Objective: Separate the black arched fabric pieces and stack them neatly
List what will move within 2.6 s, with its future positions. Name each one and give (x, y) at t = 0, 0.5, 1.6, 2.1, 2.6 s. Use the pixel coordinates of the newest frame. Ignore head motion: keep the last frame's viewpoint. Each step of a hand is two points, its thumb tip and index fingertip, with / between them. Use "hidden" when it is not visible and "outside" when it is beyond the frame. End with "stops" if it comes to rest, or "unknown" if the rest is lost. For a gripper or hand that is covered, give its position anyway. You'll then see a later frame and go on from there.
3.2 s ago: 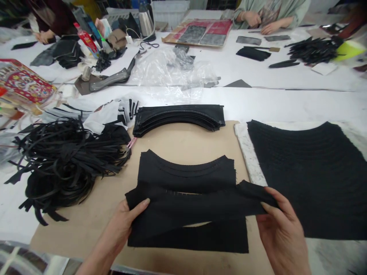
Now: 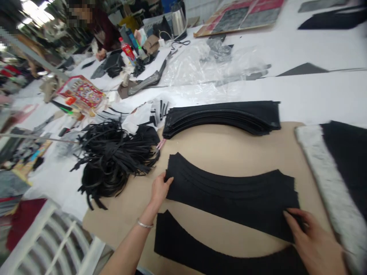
black arched fabric piece: (227, 205) (215, 205) (218, 205) stops
right hand: (284, 214)/(285, 213) (291, 215)/(287, 212) (285, 184)/(288, 178) (286, 186)/(288, 189) (285, 190)/(284, 185)

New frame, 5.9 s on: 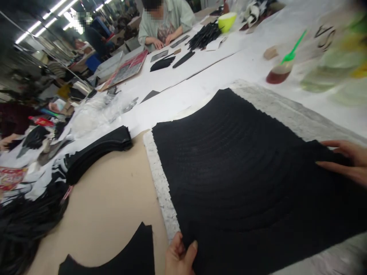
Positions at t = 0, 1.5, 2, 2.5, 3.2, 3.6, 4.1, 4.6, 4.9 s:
black arched fabric piece: (281, 237) (277, 235) (271, 237) (266, 240) (269, 244) (262, 248) (260, 245) (260, 246) (271, 244)
small stack of black arched fabric pieces: (272, 215) (267, 216) (262, 218) (257, 220) (260, 224) (251, 227) (249, 226) (249, 226) (257, 227)
left hand: (196, 238)/(189, 234) (189, 238)/(181, 240) (183, 214)/(185, 206) (184, 211)/(182, 213) (198, 229)/(202, 226) (200, 227)/(198, 229) (199, 224)/(197, 232) (196, 224)/(196, 225) (211, 249)/(222, 246)

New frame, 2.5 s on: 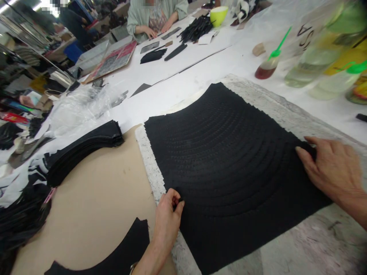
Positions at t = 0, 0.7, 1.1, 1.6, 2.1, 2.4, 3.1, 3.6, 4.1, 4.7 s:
black arched fabric piece: (258, 222) (261, 224) (254, 229) (252, 227) (252, 227) (262, 225) (246, 223) stops
small stack of black arched fabric pieces: (249, 205) (253, 207) (244, 211) (243, 210) (243, 211) (250, 211) (238, 203) stops
left hand: (181, 202)/(179, 204) (195, 218)/(199, 214) (197, 216)/(195, 218) (196, 213)/(194, 220) (193, 213)/(193, 215) (208, 235)/(219, 231) (194, 238)/(205, 229) (188, 206)/(193, 208) (191, 205)/(193, 207) (190, 204)/(193, 205)
right hand: (300, 149)/(310, 139) (309, 149)/(316, 138) (325, 179)/(319, 171) (315, 182)/(311, 172) (314, 180)/(315, 172) (294, 190)/(293, 188) (275, 196)/(275, 188) (311, 196)/(307, 188) (312, 196)/(306, 190) (307, 189)/(300, 182)

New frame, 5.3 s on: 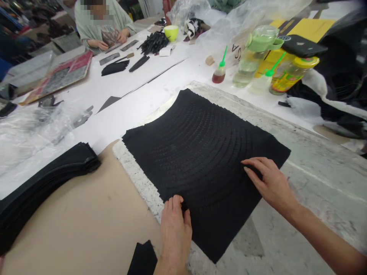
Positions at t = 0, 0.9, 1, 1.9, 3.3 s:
left hand: (182, 211)/(185, 205) (175, 223)/(181, 209) (173, 223)/(179, 211) outside outside
right hand: (247, 169)/(242, 164) (204, 219)/(192, 208) (200, 217)/(190, 206) outside outside

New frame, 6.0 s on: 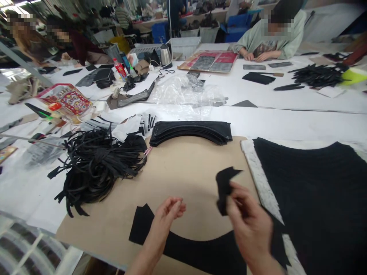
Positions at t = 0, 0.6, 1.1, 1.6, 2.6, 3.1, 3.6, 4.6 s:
black arched fabric piece: (241, 202) (206, 212) (201, 201) (195, 178) stops
black arched fabric piece: (201, 254) (201, 254) (201, 254) (201, 254) (201, 254) (174, 245) (170, 248) (169, 248)
left hand: (176, 201)/(180, 201) (162, 189)/(163, 190) (161, 181)/(160, 183) (159, 171)/(158, 170) (135, 198)/(136, 194) (118, 244)/(119, 242) (127, 230)/(129, 232) (126, 230)/(130, 225)
right hand: (216, 197)/(215, 196) (177, 201)/(176, 193) (226, 202)/(226, 203) (221, 200)/(220, 196) (202, 211)/(200, 207) (134, 228)/(133, 228) (138, 223)/(136, 232) (140, 221)/(142, 224)

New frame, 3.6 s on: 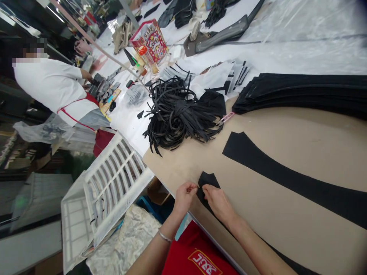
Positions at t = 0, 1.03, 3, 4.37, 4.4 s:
black arched fabric piece: (247, 238) (250, 242) hidden (321, 232) (322, 232)
left hand: (196, 189)/(197, 191) (198, 190)/(202, 187) outside (286, 183)/(276, 174) (284, 181)/(273, 172)
right hand: (207, 189)/(203, 194) (212, 190)/(212, 193) unknown

